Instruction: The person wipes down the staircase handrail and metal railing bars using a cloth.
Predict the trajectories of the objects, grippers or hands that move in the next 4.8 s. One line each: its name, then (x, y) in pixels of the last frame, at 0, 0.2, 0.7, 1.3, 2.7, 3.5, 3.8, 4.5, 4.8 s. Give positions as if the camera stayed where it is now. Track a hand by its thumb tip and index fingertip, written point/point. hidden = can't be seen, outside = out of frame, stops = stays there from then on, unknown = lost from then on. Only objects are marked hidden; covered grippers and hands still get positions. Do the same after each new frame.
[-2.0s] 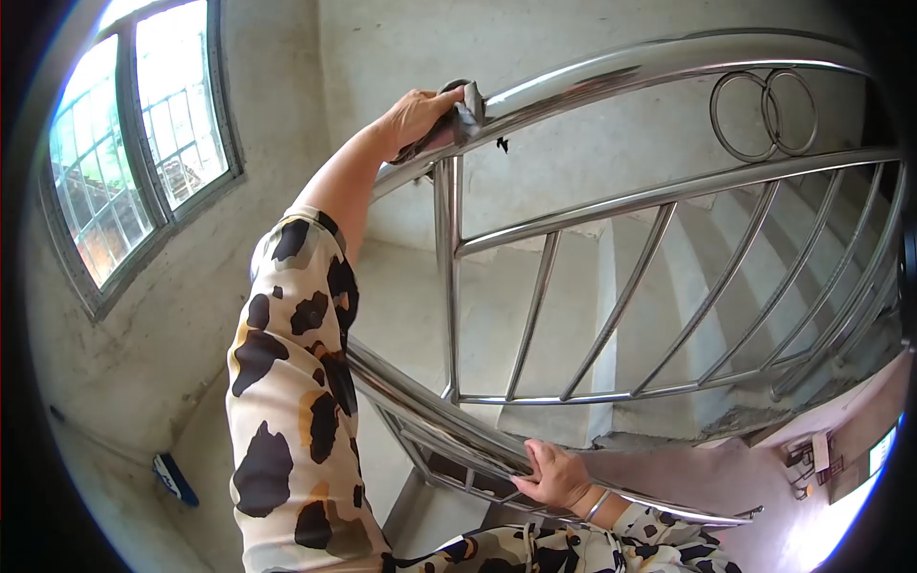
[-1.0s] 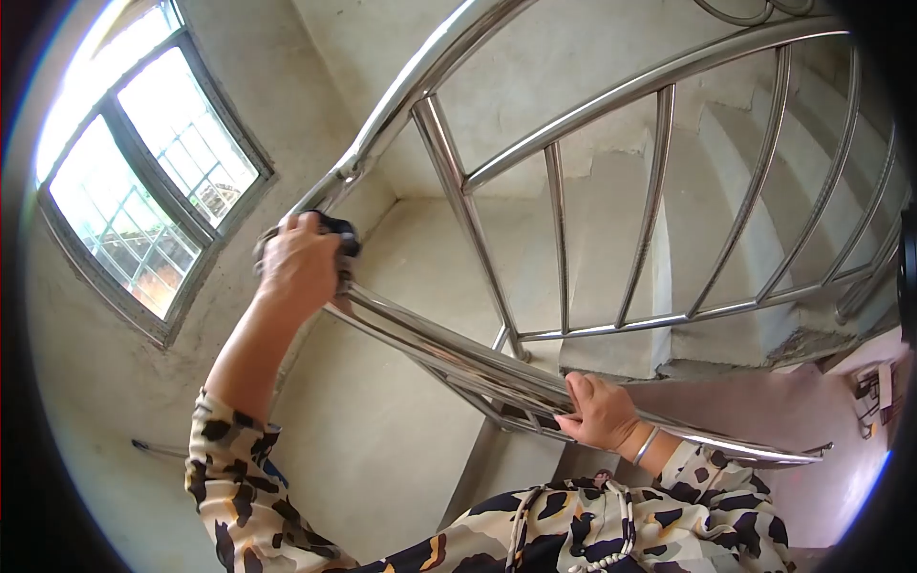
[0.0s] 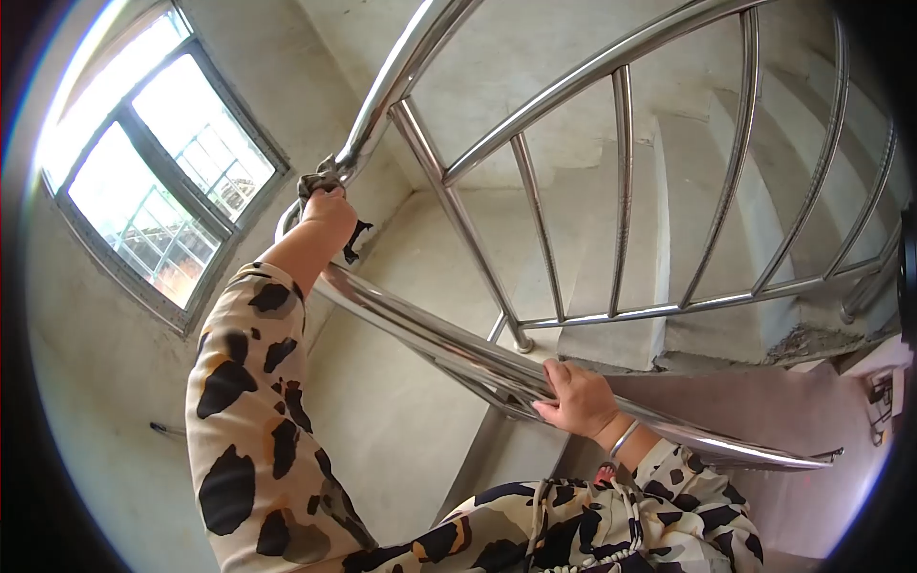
gray cleaning cloth: (324, 189) (310, 232) (350, 320) (384, 331) (557, 402) (525, 417) (369, 331) (409, 357) (415, 348)
left hand: (330, 237)/(333, 229) (302, 255)/(309, 245) (370, 329)/(362, 309) (397, 337)/(392, 325) (584, 425)/(588, 414) (519, 423)/(521, 411) (394, 347)/(374, 328) (401, 350)/(406, 339) (447, 355)/(446, 344)

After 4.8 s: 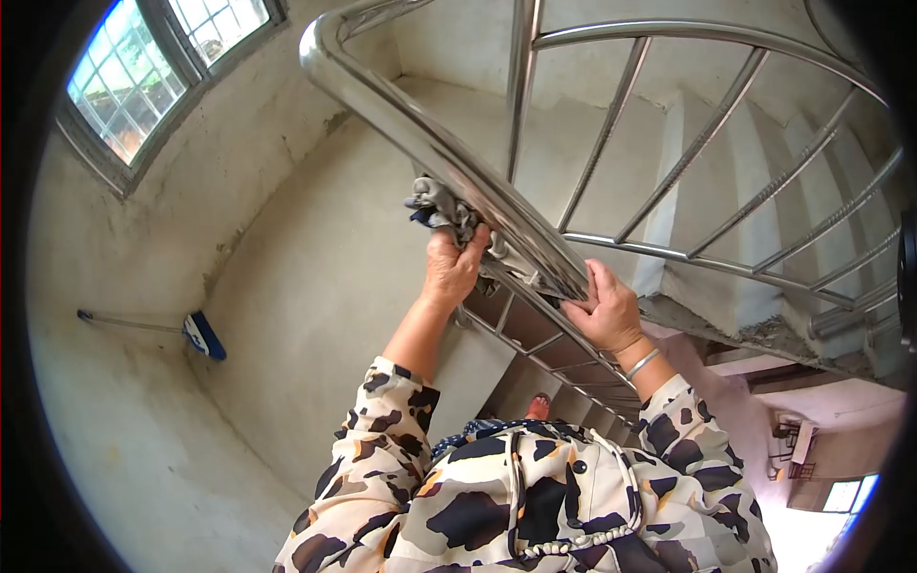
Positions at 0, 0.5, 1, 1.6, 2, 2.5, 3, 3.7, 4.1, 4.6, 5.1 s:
gray cleaning cloth: (444, 212) (467, 223) (364, 166) (413, 231) (439, 264) (464, 259) (491, 284) (492, 302) (487, 299) (488, 316) (484, 298)
left hand: (485, 228)/(483, 216) (440, 207)/(458, 195) (385, 184)/(370, 157) (448, 239)/(441, 226) (453, 272)/(453, 263) (471, 256)/(467, 246) (486, 265)/(493, 259) (515, 306)/(509, 305) (508, 304)/(506, 293) (506, 312)/(502, 311) (507, 304)/(502, 298)
right hand: (569, 304)/(589, 263) (572, 304)/(592, 263) (568, 303)/(590, 262) (571, 302)/(593, 262) (573, 300)/(594, 264) (578, 298)/(601, 265) (577, 303)/(597, 265) (578, 322)/(590, 271) (606, 354)/(622, 313) stops

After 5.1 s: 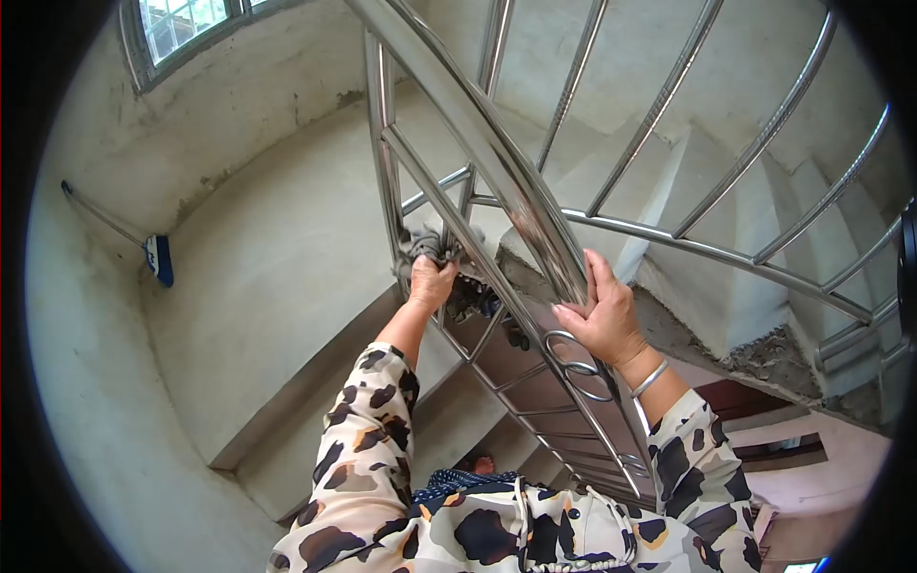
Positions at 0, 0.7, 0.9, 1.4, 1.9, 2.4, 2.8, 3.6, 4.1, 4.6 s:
gray cleaning cloth: (428, 249) (357, 153) (380, 190) (364, 155) (391, 242) (399, 285) (425, 252) (439, 285) (437, 276) (475, 308)
left hand: (453, 262)/(450, 256) (403, 172)/(392, 159) (408, 187)/(395, 177) (404, 153)/(390, 155) (412, 230)/(393, 233) (415, 273)/(410, 277) (410, 243)/(417, 241) (452, 295)/(447, 288) (451, 279)/(449, 278) (514, 311)/(507, 290)

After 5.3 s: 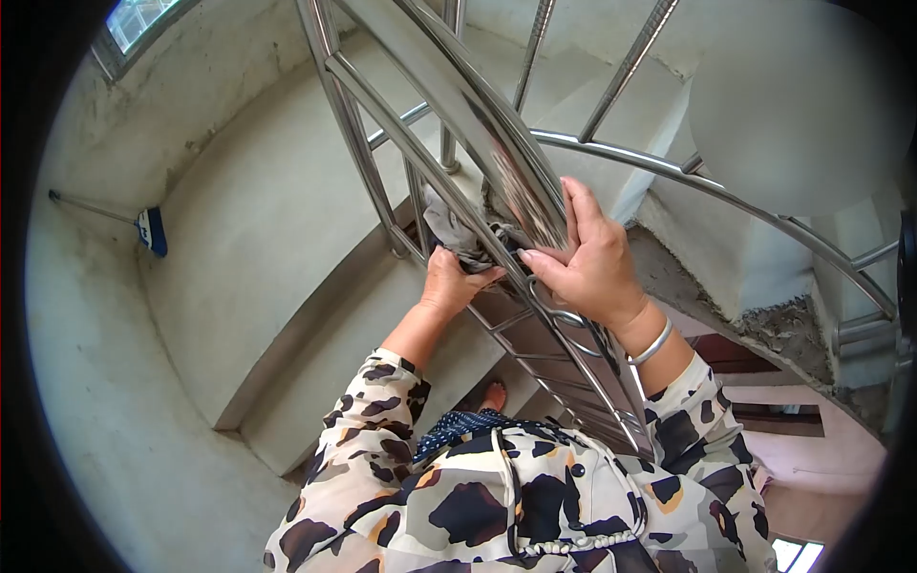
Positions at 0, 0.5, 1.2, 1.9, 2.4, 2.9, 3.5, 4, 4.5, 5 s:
gray cleaning cloth: (461, 236) (459, 281) (467, 276) (413, 202) (467, 289) (509, 314) (520, 315) (518, 314) (531, 273) (534, 274)
left hand: (491, 267)/(480, 245) (485, 293)/(477, 285) (468, 282)/(462, 276) (434, 208)/(426, 197) (488, 301)/(484, 298) (523, 334)/(522, 321) (535, 329)/(532, 315) (525, 325)/(523, 321) (545, 319)/(558, 294) (548, 309)/(553, 283)
right hand: (535, 252)/(567, 182) (533, 254)/(561, 187) (533, 256)/(561, 185) (534, 252)/(560, 186) (539, 251)/(571, 186) (583, 327)/(616, 269) (591, 323)/(622, 271) (588, 329)/(621, 274) (599, 330)/(630, 282) (638, 336)/(638, 319)

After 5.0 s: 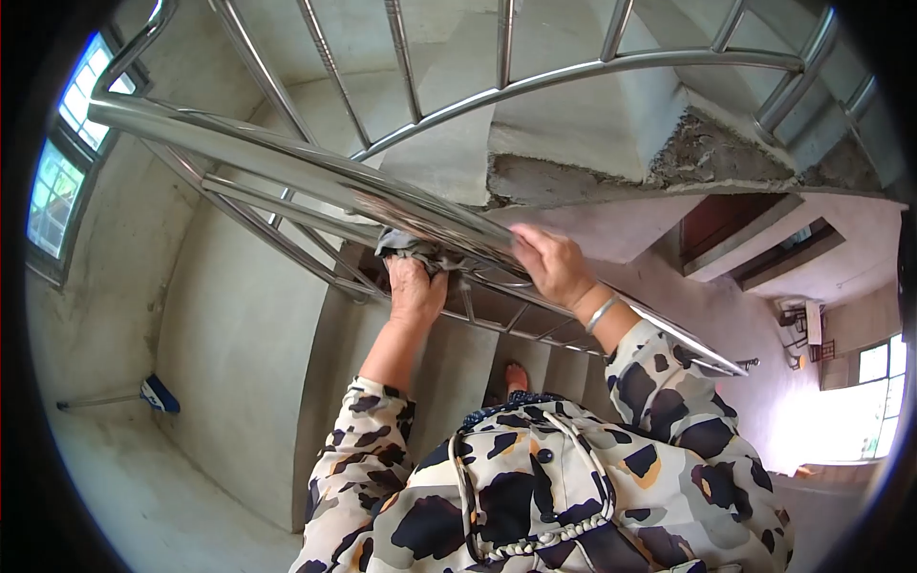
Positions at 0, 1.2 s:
gray cleaning cloth: (414, 249) (388, 183)
left hand: (444, 271)/(435, 247) (401, 198)/(390, 173)
right hand: (524, 247)/(520, 233) (595, 263)/(593, 272)

